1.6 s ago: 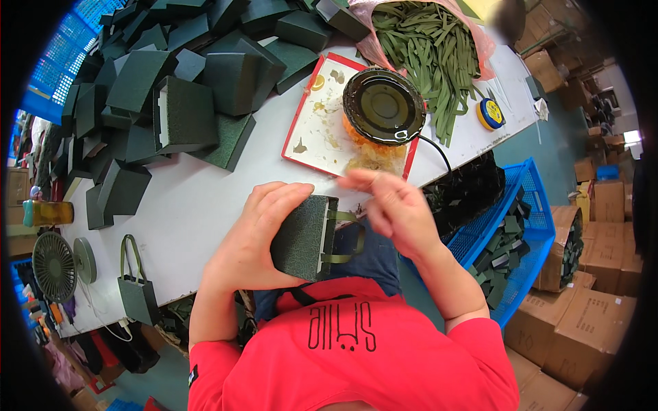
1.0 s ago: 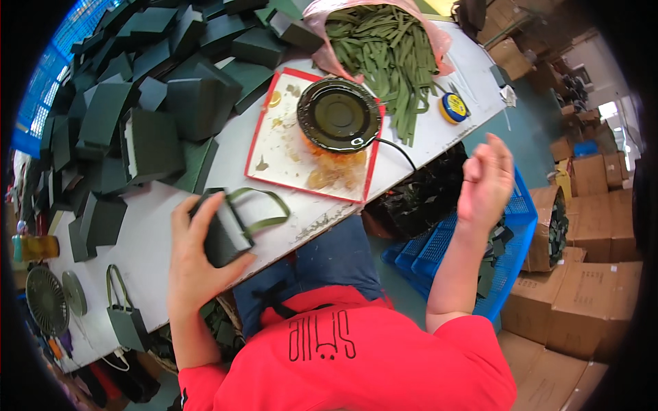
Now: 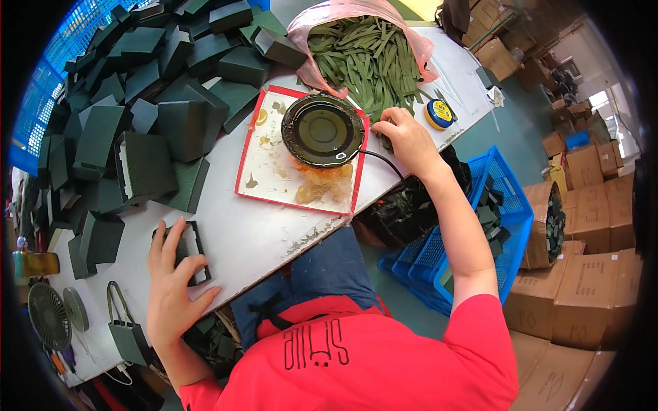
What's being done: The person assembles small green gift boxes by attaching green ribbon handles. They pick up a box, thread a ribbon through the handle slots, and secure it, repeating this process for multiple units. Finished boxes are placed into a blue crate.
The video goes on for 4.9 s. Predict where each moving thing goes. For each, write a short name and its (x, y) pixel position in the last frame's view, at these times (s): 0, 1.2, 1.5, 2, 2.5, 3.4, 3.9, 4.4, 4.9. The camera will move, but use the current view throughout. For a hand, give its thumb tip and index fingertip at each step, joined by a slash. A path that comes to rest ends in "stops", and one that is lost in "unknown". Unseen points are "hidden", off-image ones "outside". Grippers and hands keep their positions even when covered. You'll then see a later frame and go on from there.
dark green gift box: (186, 254) (213, 240) (233, 241) (221, 250) (231, 253) (252, 260) (255, 263) (251, 260) (231, 251)
green ribbon strip: (387, 136) hidden hidden (355, 205) (350, 205) (293, 269) (299, 303) (283, 273) (269, 261)
left hand: (208, 289)/(197, 272) (250, 264)/(227, 218) (253, 264)/(226, 208) (243, 280)/(219, 218) unknown

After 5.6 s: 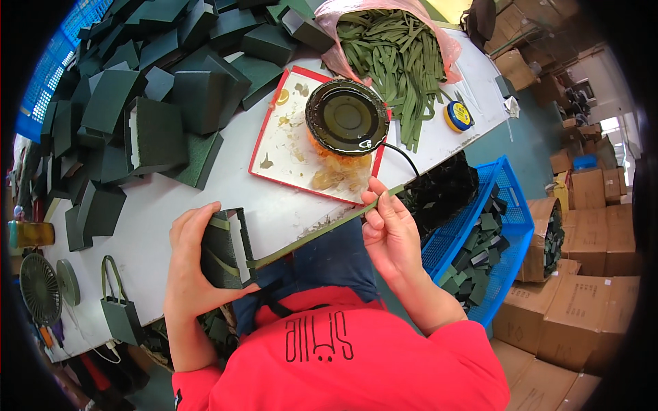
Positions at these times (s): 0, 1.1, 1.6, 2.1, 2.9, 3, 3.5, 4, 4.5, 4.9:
dark green gift box: (227, 249) (260, 248) (268, 253) (272, 260) (264, 254) (265, 254) (275, 260) (224, 258) (113, 313) (117, 322)
green ribbon strip: (324, 228) (336, 226) (337, 264) (329, 275) (311, 253) (302, 250) (315, 257) (283, 235) (113, 265) (107, 257)
left hand: (254, 284)/(212, 205) (275, 284)/(257, 204) (286, 293)/(268, 203) (290, 299)/(274, 207) (280, 289)/(262, 203) (280, 290)/(264, 203) (286, 294)/(278, 210) (257, 288)/(208, 207) (133, 299)/(94, 294) (115, 197)/(78, 186)
right hand: (390, 192)/(373, 179) (370, 154)/(366, 165) (330, 225)/(329, 229) (300, 234)/(306, 241) (350, 190)/(341, 177) (342, 199)/(342, 180) (314, 217)/(306, 220) (470, 164)/(470, 153) (446, 151)/(439, 140) (421, 155)/(410, 149)

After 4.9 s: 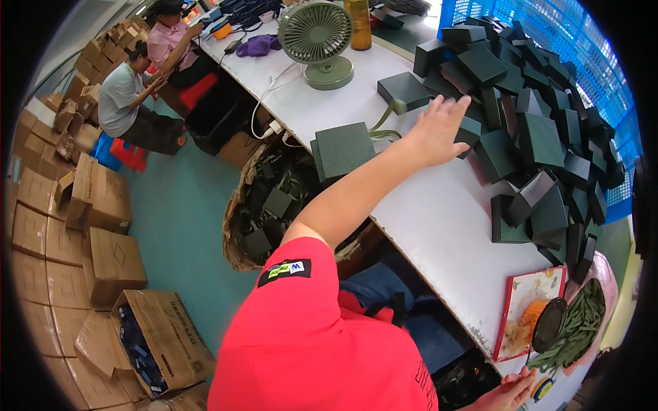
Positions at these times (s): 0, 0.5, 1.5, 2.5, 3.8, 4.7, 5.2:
dark green gift box: (465, 134) (474, 253) (466, 246) (468, 264) (463, 276) (483, 315) (474, 321)
green ribbon strip: hidden hidden hidden (533, 367) (514, 358) (489, 336) (487, 336)
left hand: (464, 147)/(466, 103) (490, 235)/(489, 225) (439, 271)/(483, 221) (448, 287)/(495, 263) (440, 301)/(491, 284) (454, 337)/(523, 309) (446, 336)/(512, 324)
right hand: (533, 378)/(532, 370) (520, 374)/(520, 372) (519, 382)/(525, 379) (535, 372)/(536, 369) (528, 353)/(520, 357) (469, 337)/(463, 342) (453, 334)/(445, 344)

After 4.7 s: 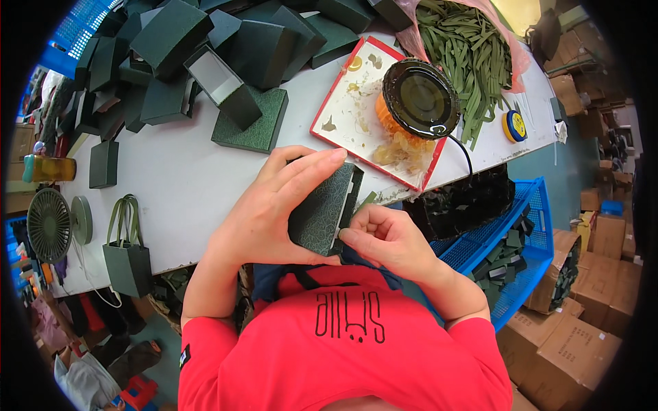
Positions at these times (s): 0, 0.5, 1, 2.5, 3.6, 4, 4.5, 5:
dark green gift box: (324, 209) (331, 216) (314, 196) (303, 211) (327, 214) (327, 213) (328, 213) (336, 221)
green ribbon strip: (366, 203) (362, 208) (358, 214) (380, 217) (393, 199) (390, 199) (386, 228) (373, 257)
left hand: (331, 254)/(344, 155) (331, 255)/(360, 176) (322, 240)/(323, 143) (316, 252)/(310, 162) (335, 254)/(350, 181) (333, 257)/(353, 175) (336, 254)/(350, 173) (339, 269)/(361, 171)
right hand: (343, 237)/(350, 241) (339, 240)/(350, 250) (377, 233)/(373, 240) (433, 195)/(413, 182) (444, 142)/(435, 149) (439, 138)/(437, 149) (432, 174)/(430, 181) (369, 208)/(373, 211)

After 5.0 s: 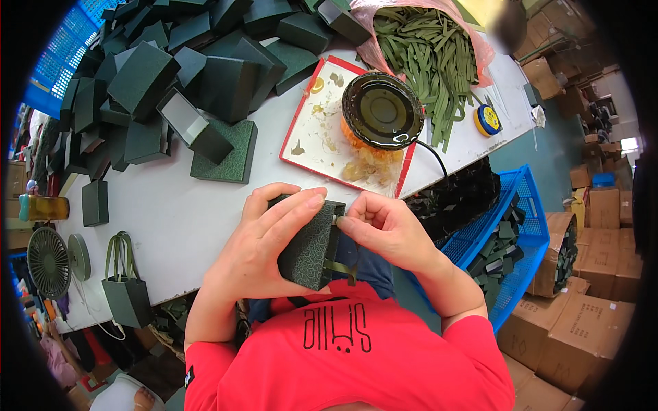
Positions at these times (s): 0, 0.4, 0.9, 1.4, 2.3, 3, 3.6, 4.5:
dark green gift box: (309, 241) (310, 246) (305, 242) (298, 241) (223, 209) (265, 216) (256, 215) (257, 220)
green ribbon strip: (351, 271) (352, 271) (353, 261) (359, 246) (201, 157) (303, 197) (234, 169) (245, 166)
green ribbon strip: hidden hidden hidden hidden (433, 133) (432, 135) (427, 138) (410, 170)
left hand: (322, 285)/(324, 193) (320, 288)/(330, 204) (317, 284)/(323, 202) (307, 277)/(317, 210) (232, 238)/(210, 251) (292, 243)/(280, 206) (252, 201)/(247, 185) (264, 247)/(242, 186)
right hand: (341, 225)/(347, 227) (337, 228)/(353, 235) (345, 220)/(336, 228) (362, 207)/(350, 209) (441, 143)/(439, 138) (439, 146)/(439, 142) (440, 142)/(439, 133) (418, 158)/(410, 163)

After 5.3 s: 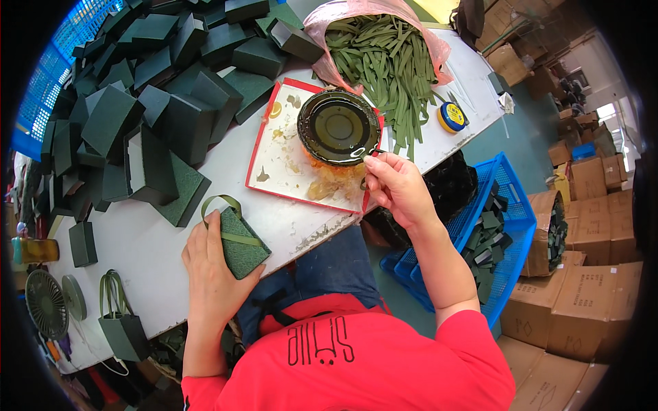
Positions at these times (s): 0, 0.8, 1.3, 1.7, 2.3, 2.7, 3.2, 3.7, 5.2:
dark green gift box: (241, 244) (265, 252) (268, 258) (268, 257) (263, 253) (251, 243) (260, 258) (230, 262) (253, 260)
green ribbon strip: (219, 198) (253, 187) (265, 195) (265, 196) (252, 198) (223, 188) (230, 208) (200, 217) (231, 207)
green ribbon strip: (366, 182) (342, 230) (338, 233) (336, 233) (318, 253) (301, 247) (324, 248) (327, 237) (313, 261)
left hand: (252, 269)/(214, 212) (277, 283)/(262, 205) (275, 284)/(271, 212) (275, 284)/(270, 213) (267, 277)/(259, 208) (262, 271)/(239, 200) (268, 285)/(245, 217) (245, 289)/(213, 224) (261, 289)/(243, 218)
right hand: (370, 158)/(370, 172) (299, 271)/(311, 274) (296, 276)/(315, 279) (302, 267)/(309, 279) (299, 269)/(299, 254) (338, 222)/(336, 223) (346, 233)/(327, 218) (395, 194)/(379, 186) (348, 203)/(345, 217)

